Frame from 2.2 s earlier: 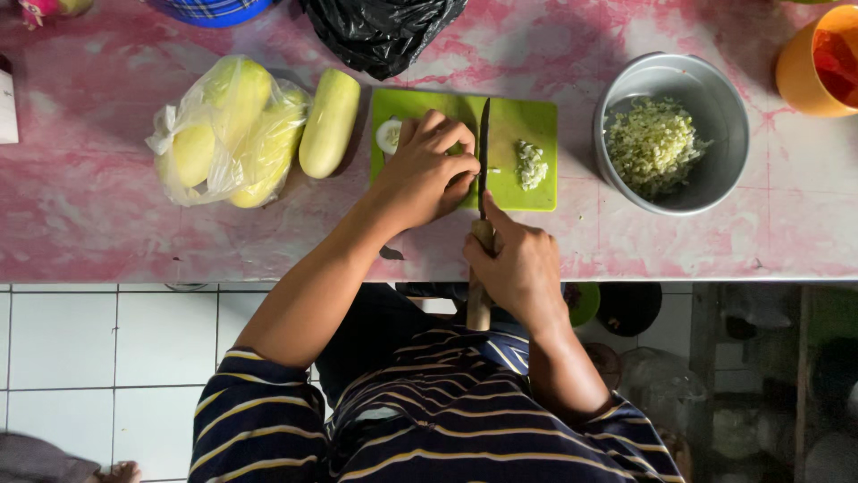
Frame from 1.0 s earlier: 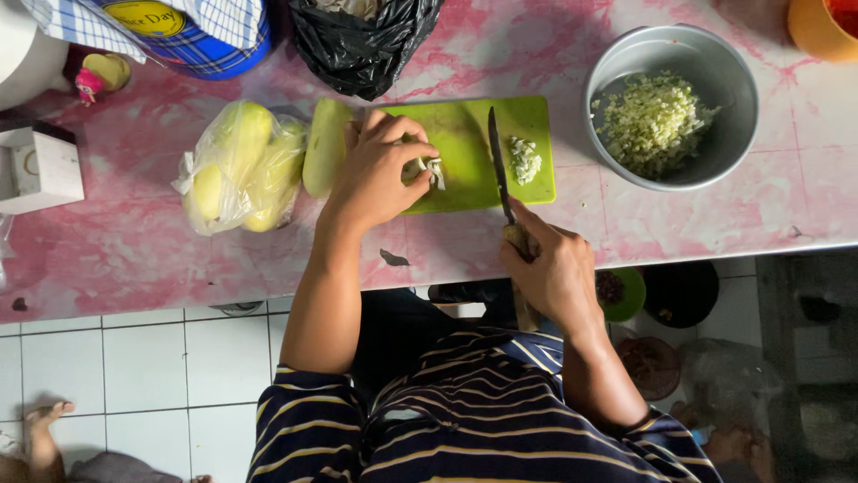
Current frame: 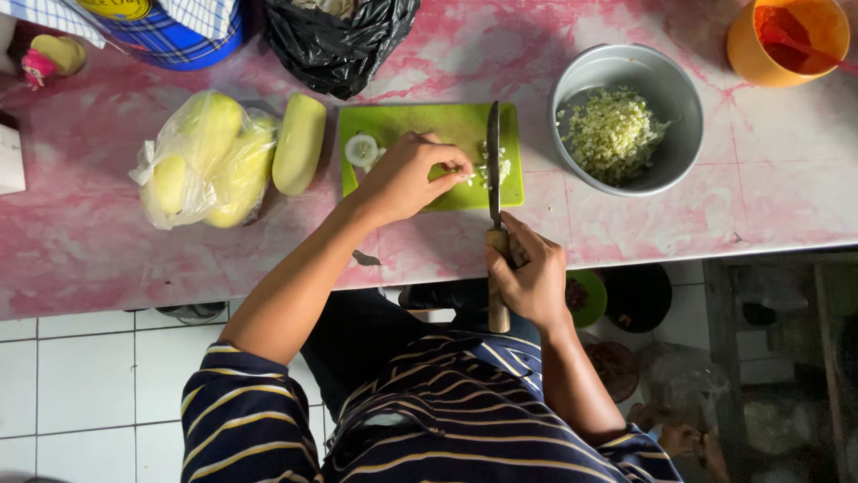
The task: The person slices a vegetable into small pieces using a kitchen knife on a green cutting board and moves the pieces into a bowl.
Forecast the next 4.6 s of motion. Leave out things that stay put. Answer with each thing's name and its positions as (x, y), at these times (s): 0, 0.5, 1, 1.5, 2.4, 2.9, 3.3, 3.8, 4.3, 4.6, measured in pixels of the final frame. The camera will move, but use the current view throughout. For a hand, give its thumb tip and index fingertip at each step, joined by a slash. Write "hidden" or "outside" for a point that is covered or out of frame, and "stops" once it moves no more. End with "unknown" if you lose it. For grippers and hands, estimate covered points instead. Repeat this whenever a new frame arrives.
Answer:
wooden-handled kitchen knife: (496, 217) (489, 231) (482, 227) (482, 224) (463, 221) (458, 219) (454, 227) (448, 223) (454, 213) (450, 226)
bunch of thin cucumber strips: (463, 176) (432, 170) hidden hidden hidden hidden hidden hidden (436, 165) hidden
left hand: (465, 178)/(467, 170) (432, 176)/(438, 169) (449, 181)/(448, 177) (449, 184)/(448, 176) (441, 183)/(441, 177) (437, 182)/(445, 172) (439, 182)/(447, 168) (437, 181)/(453, 156) (435, 192)/(431, 138) (434, 197)/(430, 158)
right hand: (488, 251)/(504, 210) (486, 265)/(496, 222) (482, 262)/(488, 202) (481, 254)/(487, 199) (460, 245)/(465, 197) (451, 243)/(459, 196) (445, 251)/(456, 202) (437, 249)/(452, 200) (445, 238)/(461, 187) (441, 251)/(458, 197)

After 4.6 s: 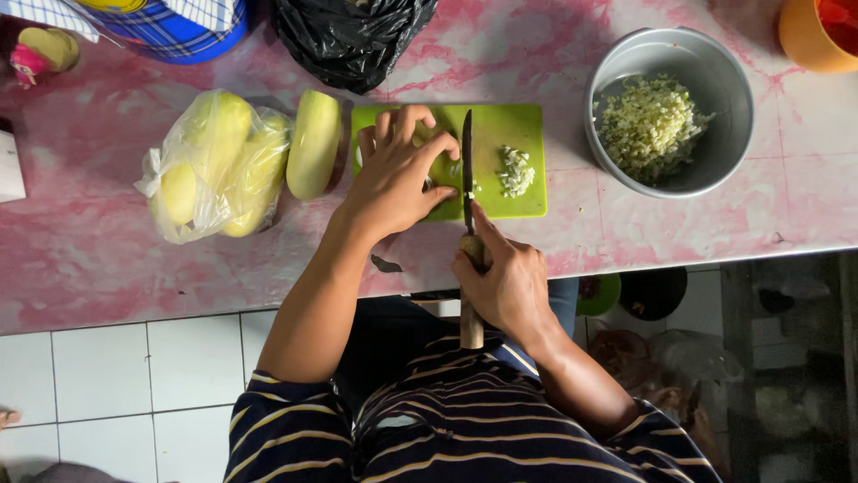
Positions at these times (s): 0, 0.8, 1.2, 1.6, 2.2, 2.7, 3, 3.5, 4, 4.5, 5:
wooden-handled kitchen knife: (469, 229) (520, 224) (514, 223) (513, 210) (516, 219) (538, 276) (517, 275) (520, 257) (508, 240) (476, 224) (475, 222)
left hand: (452, 197)/(448, 157) (471, 208)/(507, 181) (479, 205)/(503, 185) (482, 175)/(485, 164) (494, 216)/(511, 186) (489, 192)/(504, 150) (486, 203)/(506, 151) (479, 161)/(487, 111) (448, 157)/(456, 118) (433, 176)/(439, 161) (427, 168)/(435, 149)
right hand: (460, 256)/(478, 198) (511, 248)/(554, 182) (506, 248)/(547, 181) (501, 238)/(551, 177) (505, 247)/(552, 187) (537, 313)/(563, 259) (517, 309)/(532, 267) (520, 289)/(524, 255) (508, 269)/(514, 239) (478, 248)/(480, 206) (475, 247)/(481, 206)

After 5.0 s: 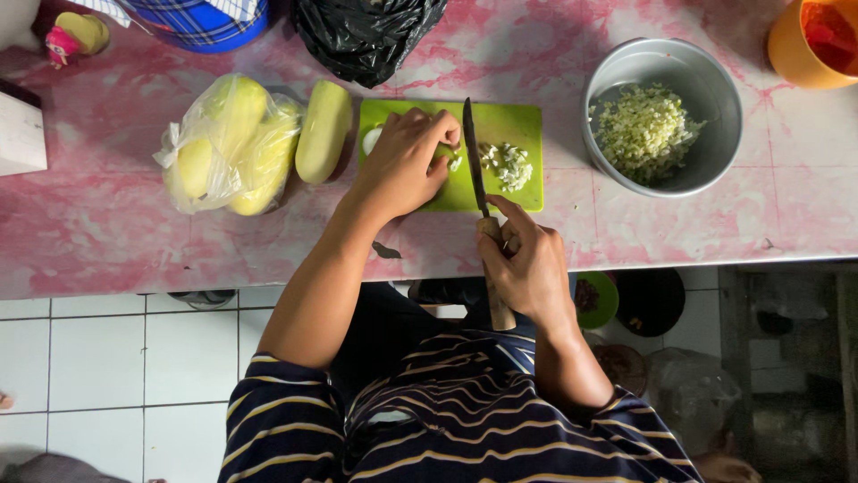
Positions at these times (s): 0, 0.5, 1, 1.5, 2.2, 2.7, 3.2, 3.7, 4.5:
wooden-handled kitchen knife: (485, 213) (492, 213) (481, 208) (466, 207) (502, 225) (505, 225) (498, 232) (484, 239) (480, 223)
bunch of thin cucumber strips: (453, 161) (452, 163) (439, 160) (425, 167) (433, 162) (468, 171) (467, 180) (463, 180) (458, 178)
left hand: (439, 161)/(449, 140) (450, 180)/(446, 167) (450, 168)/(443, 159) (434, 170)/(427, 164) (444, 154)/(449, 148) (477, 189)/(490, 156) (460, 177)/(455, 172) (453, 182)/(445, 180) (450, 184)/(448, 179)
right hand: (485, 238)/(491, 198) (492, 236)/(498, 195) (483, 228)/(489, 189) (467, 227)/(473, 186) (501, 252)/(511, 208) (501, 254)/(512, 210) (494, 260)/(503, 214) (476, 266)/(487, 216) (475, 252)/(482, 200)

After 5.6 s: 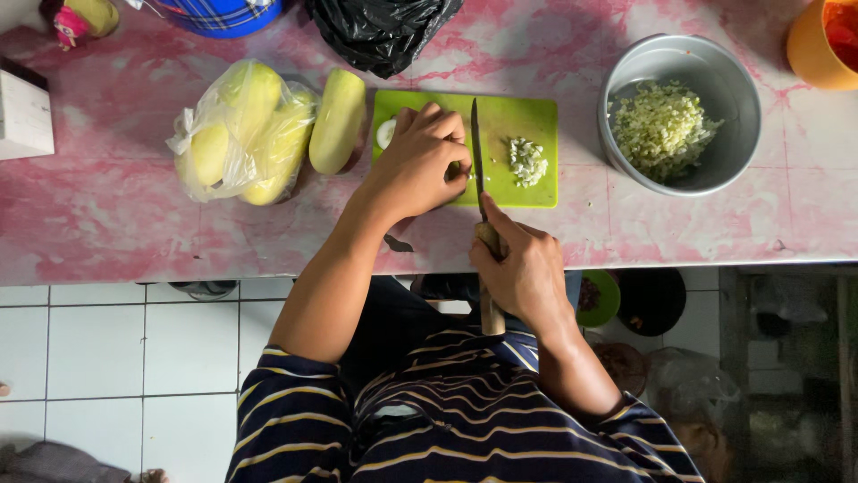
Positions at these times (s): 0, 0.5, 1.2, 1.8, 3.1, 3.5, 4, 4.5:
wooden-handled kitchen knife: (484, 217) (485, 210) (513, 223) (498, 227) (495, 237) (499, 235) (503, 219) (500, 235)
bunch of thin cucumber strips: (464, 173) (442, 163) (464, 174) (470, 165) (465, 168) (456, 177) (464, 180) (459, 184)
left hand: (460, 180)/(456, 177) (453, 160)/(448, 159) (464, 169)/(459, 168) (464, 171)/(462, 154) (461, 172)/(465, 166) (447, 180)/(466, 173) (467, 191)/(469, 183) (462, 199)/(467, 194)
right hand: (478, 248)/(486, 197) (478, 239)/(489, 187) (505, 250)/(518, 199) (492, 256)/(502, 201) (491, 264)/(499, 211) (493, 261)/(504, 208) (497, 242)/(508, 192) (490, 259)/(498, 208)

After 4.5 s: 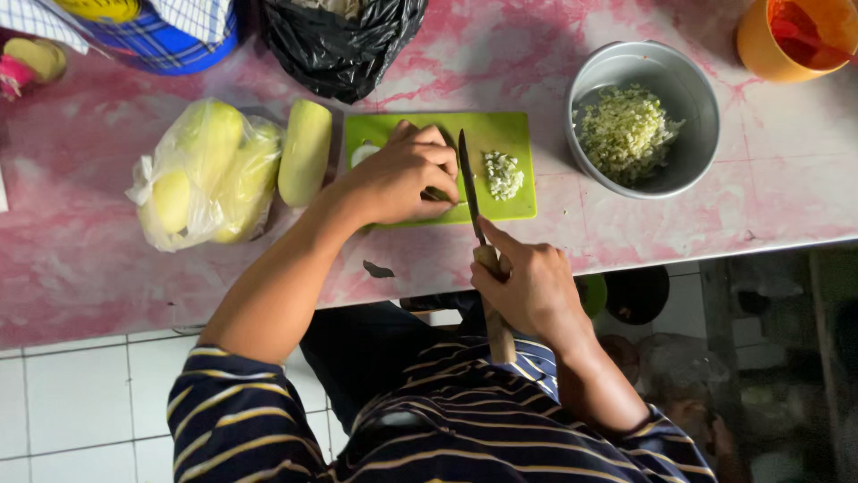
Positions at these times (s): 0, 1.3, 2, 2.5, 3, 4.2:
wooden-handled kitchen knife: (484, 246) (465, 235) (470, 247) (461, 234) (460, 228) (494, 234)
left hand: (444, 213)/(449, 208) (444, 207)/(439, 201) (448, 210)/(444, 199) (450, 207)/(441, 200) (447, 207)/(441, 200) (450, 185)/(444, 181)
right hand: (477, 270)/(480, 219) (455, 263)/(461, 210) (462, 274)/(468, 220) (451, 262)/(460, 209) (454, 257)/(461, 203) (490, 262)/(498, 208)

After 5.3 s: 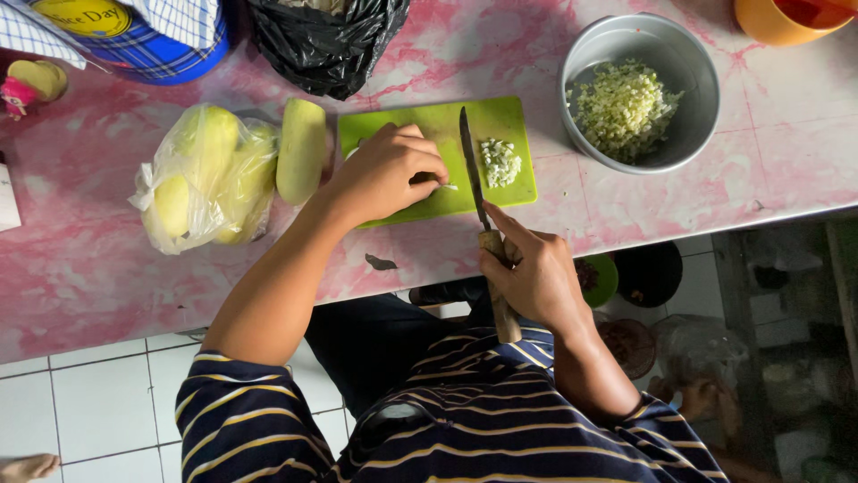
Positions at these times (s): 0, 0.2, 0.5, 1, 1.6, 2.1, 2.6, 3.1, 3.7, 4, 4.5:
wooden-handled kitchen knife: (487, 225) (476, 231) (462, 220) (460, 212) (459, 229) (455, 211) (460, 220) (458, 228) (449, 220) (480, 221) (488, 231)
bunch of thin cucumber strips: (446, 186) (446, 188) hidden hidden hidden hidden hidden hidden hidden (386, 166) (417, 171)
left hand: (434, 187)/(437, 183) (436, 190)/(436, 186) (431, 192)/(433, 189) (428, 197)/(434, 184) (432, 194)/(435, 187) (432, 195)/(437, 185) (434, 192)/(434, 185) (431, 190)/(430, 185) (418, 177)/(411, 177) (388, 179)/(396, 163) (433, 179)/(429, 174)
right hand: (485, 257)/(490, 201) (473, 260)/(477, 207) (457, 246)/(460, 195) (456, 238)/(458, 189) (453, 257)/(455, 203) (448, 239)/(453, 184) (455, 250)/(457, 198) (454, 257)/(454, 203) (448, 250)/(451, 198) (482, 247)/(480, 199) (489, 257)/(487, 209)

